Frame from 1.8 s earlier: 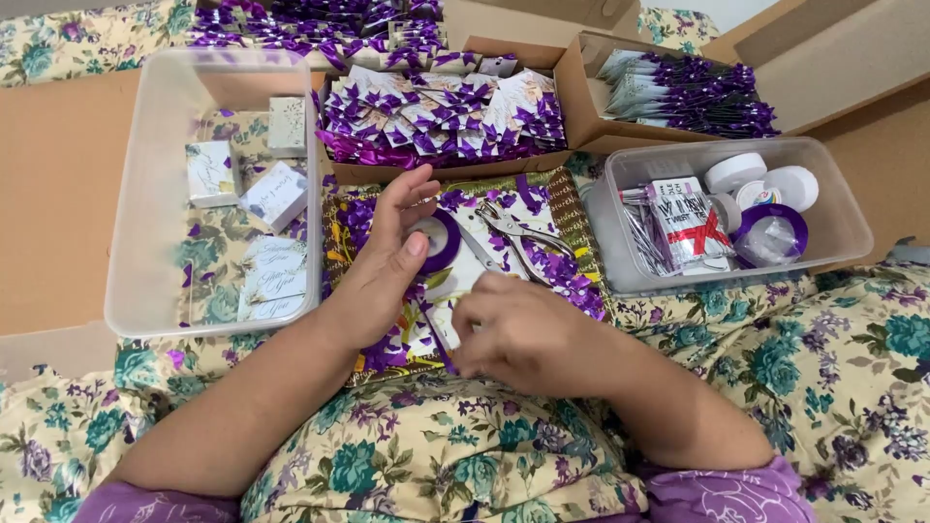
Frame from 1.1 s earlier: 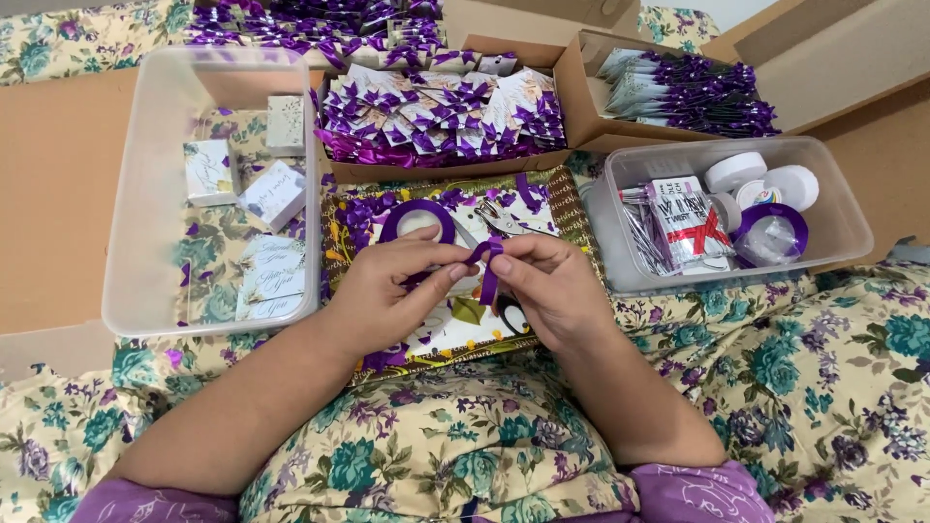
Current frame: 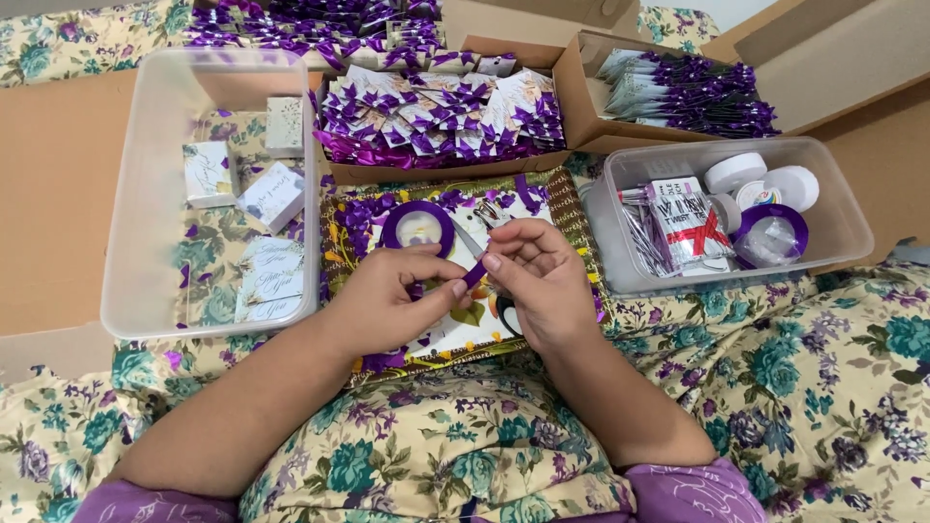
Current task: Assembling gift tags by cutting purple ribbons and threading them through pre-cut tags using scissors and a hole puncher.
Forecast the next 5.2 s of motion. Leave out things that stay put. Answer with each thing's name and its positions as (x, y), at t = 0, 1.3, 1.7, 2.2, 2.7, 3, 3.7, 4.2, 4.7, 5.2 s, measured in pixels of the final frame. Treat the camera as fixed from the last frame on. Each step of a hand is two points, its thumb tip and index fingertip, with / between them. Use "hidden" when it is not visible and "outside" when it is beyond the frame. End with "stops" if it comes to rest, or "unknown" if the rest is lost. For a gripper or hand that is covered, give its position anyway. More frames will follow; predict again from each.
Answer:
purple ribbon strip: (474, 275) (481, 274) (484, 270) (441, 214) (421, 205) (426, 209) (469, 261) (428, 197) (473, 271) (462, 294)
black-handled scissors: (496, 276) (496, 276) (496, 276) (502, 272) (508, 269) (505, 284) (503, 296) (509, 281) (554, 232) (494, 258)
left hand: (454, 292)/(466, 290) (461, 292)/(474, 252) (451, 297)/(481, 299) (427, 257)/(451, 230) (418, 246)/(432, 213) (426, 255)/(436, 223) (448, 295)/(472, 279) (441, 259)/(446, 207) (468, 330)/(497, 251) (460, 287)/(469, 238)
right hand: (485, 258)/(498, 234) (500, 256)/(509, 223) (500, 255)/(498, 225) (524, 304)/(519, 270) (543, 305)/(524, 263) (528, 345)/(518, 280) (525, 358)/(505, 291) (520, 345)/(512, 284) (497, 271)/(524, 240) (472, 313)/(477, 279)

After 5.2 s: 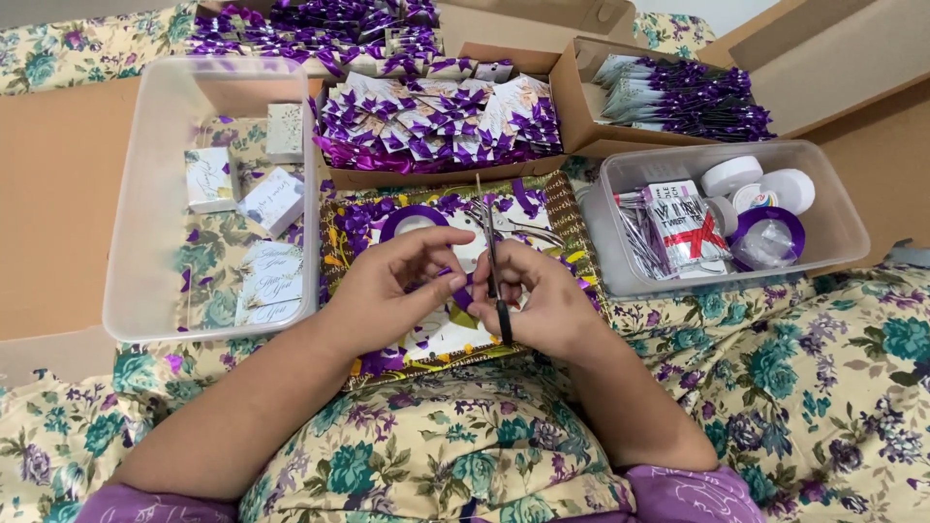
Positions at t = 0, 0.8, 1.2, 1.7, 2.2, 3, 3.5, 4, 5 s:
purple ribbon strip: (462, 293) (461, 277) (468, 283) (467, 283) (475, 282) (462, 279) (442, 269) (442, 275) (430, 268)
black-handled scissors: (493, 257) (530, 232) (528, 231) (528, 228) (543, 225) (539, 255) (486, 281) stops
left hand: (460, 287)/(469, 238) (450, 266)/(457, 239) (463, 295)/(471, 280) (467, 297)/(474, 271) (460, 284)/(467, 279) (453, 284)/(462, 280) (446, 278)/(455, 276) (446, 285)/(450, 283) (442, 278)/(451, 276)
right hand: (471, 313)/(476, 279) (484, 282)/(501, 252) (483, 281)/(497, 251) (480, 281)/(498, 251) (490, 274)/(511, 245) (475, 283)/(495, 268) (478, 336)/(492, 275) (476, 347)/(487, 283) (484, 342)/(500, 288)

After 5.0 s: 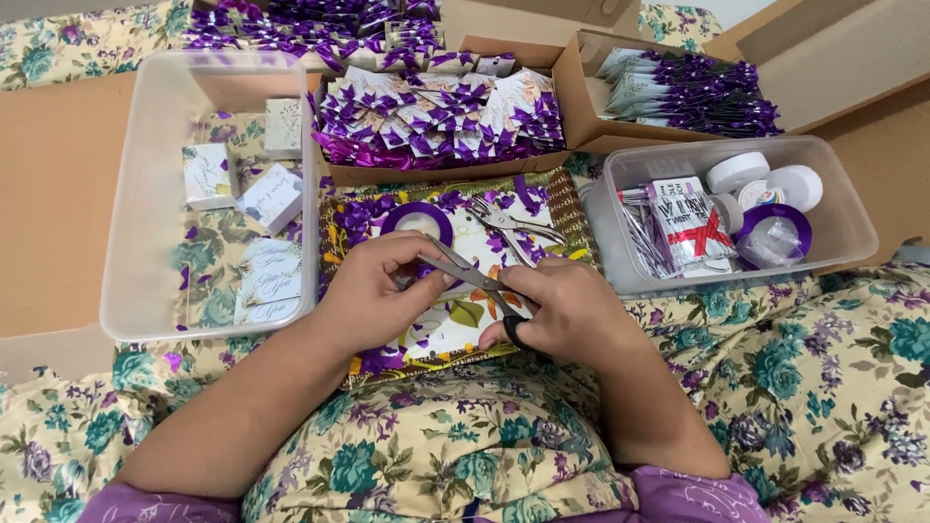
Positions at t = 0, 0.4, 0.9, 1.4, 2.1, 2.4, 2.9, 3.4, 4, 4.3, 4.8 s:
purple ribbon strip: (430, 267) (429, 267) (461, 256) (474, 298) (477, 289) (479, 288) (471, 275) (463, 269) (467, 278) stops
black-handled scissors: (485, 283) (483, 280) (509, 266) (503, 279) stops
left hand: (442, 277)/(451, 276) (444, 276)/(453, 273) (446, 267)/(457, 239) (464, 307)/(465, 303) (460, 303)/(467, 297) (458, 306)/(461, 292) (460, 299)/(459, 281) (453, 289)/(453, 256) (454, 291)/(461, 256) (454, 291)/(461, 263) (453, 298)/(462, 269)
right hand: (484, 341)/(501, 288) (475, 335)/(494, 286) (534, 310)/(521, 263) (486, 298)/(482, 263) (496, 293)/(492, 291) (494, 308)/(492, 296) (473, 286)/(483, 283) (470, 289)/(474, 273) (479, 287)/(478, 256) (472, 287)/(476, 258) (475, 288)/(472, 263)

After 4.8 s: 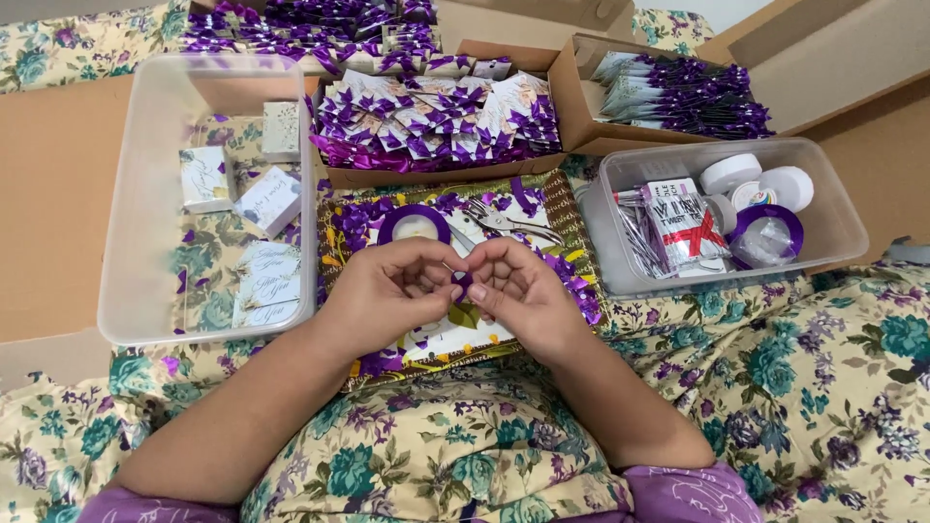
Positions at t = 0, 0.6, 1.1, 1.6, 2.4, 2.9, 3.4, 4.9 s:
silver twist tie: hidden hidden hidden (654, 221) (468, 257) (454, 254) (453, 265) (468, 307)
left hand: (451, 298)/(460, 270) (451, 291)/(456, 262) (450, 290)/(459, 257) (449, 287)/(455, 267) (443, 282)/(447, 262) (439, 275)/(443, 258) (439, 285)/(445, 270) (443, 303)/(451, 291)
right hand: (473, 288)/(469, 264) (639, 249)/(644, 217) (651, 240)/(628, 204) (672, 228)/(669, 218) (474, 275)/(476, 246) (461, 281)/(460, 241) (466, 288)/(454, 252) (472, 281)/(458, 267)

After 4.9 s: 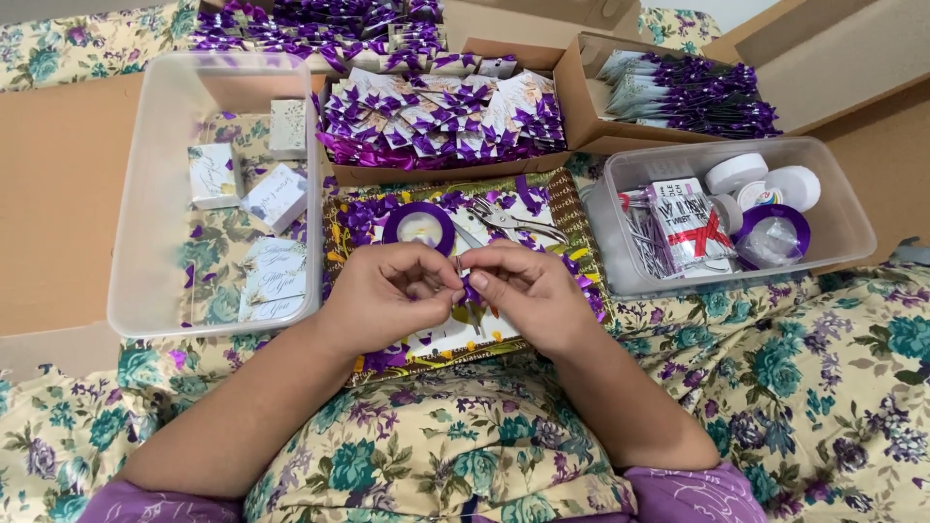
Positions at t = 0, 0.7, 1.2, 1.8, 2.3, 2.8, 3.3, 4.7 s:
purple ribbon strip: (468, 288) (460, 281) (460, 268) (460, 271) (458, 272) (457, 271) (449, 267) (461, 281)
silver twist tie: (471, 307) (461, 305) (454, 296) (464, 295) (460, 292) (452, 294) (450, 289) (460, 291)
left hand: (446, 302)/(454, 290) (447, 298)/(446, 276) (449, 281)/(444, 262) (444, 282)/(440, 264) (445, 282)/(440, 267) (447, 284)/(443, 262) (443, 273)/(436, 235) (453, 287)/(452, 234)
right hand: (475, 280)/(462, 266) (466, 295)/(464, 284) (460, 311)/(454, 303) (474, 322)/(471, 322) (465, 320)/(465, 324) (466, 307)/(459, 318) (458, 314)/(454, 321) (474, 274)/(466, 275)

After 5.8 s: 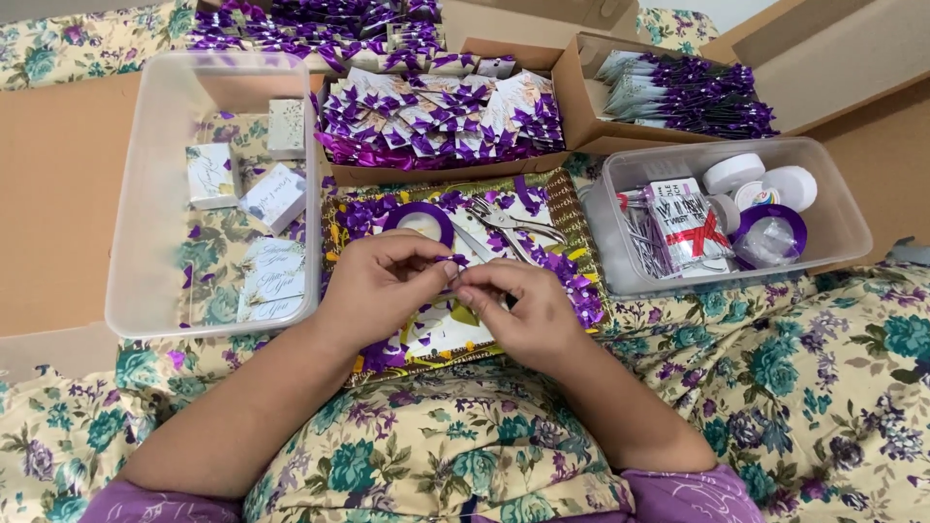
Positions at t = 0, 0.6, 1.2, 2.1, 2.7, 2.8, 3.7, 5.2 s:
purple ribbon strip: (455, 264) (454, 260) (464, 267) (473, 279) (480, 286) (480, 281) (457, 263) (453, 264)
silver twist tie: (458, 276) (458, 276) (457, 280) (474, 262) (474, 266) (476, 278) (460, 276) (462, 270)
left hand: (444, 273)/(451, 262) (443, 273)/(453, 256) (449, 272)/(452, 257) (459, 291)/(464, 281) (462, 297)/(464, 289) (463, 286)/(464, 278) (450, 268)/(452, 262) (441, 265)/(452, 264)
right hand: (466, 292)/(454, 288) (460, 301)/(453, 301) (457, 308)/(452, 307) (471, 284)/(477, 242) (482, 270)/(464, 263) (485, 273)/(468, 263) (472, 276)/(466, 277) (466, 292)/(468, 282)

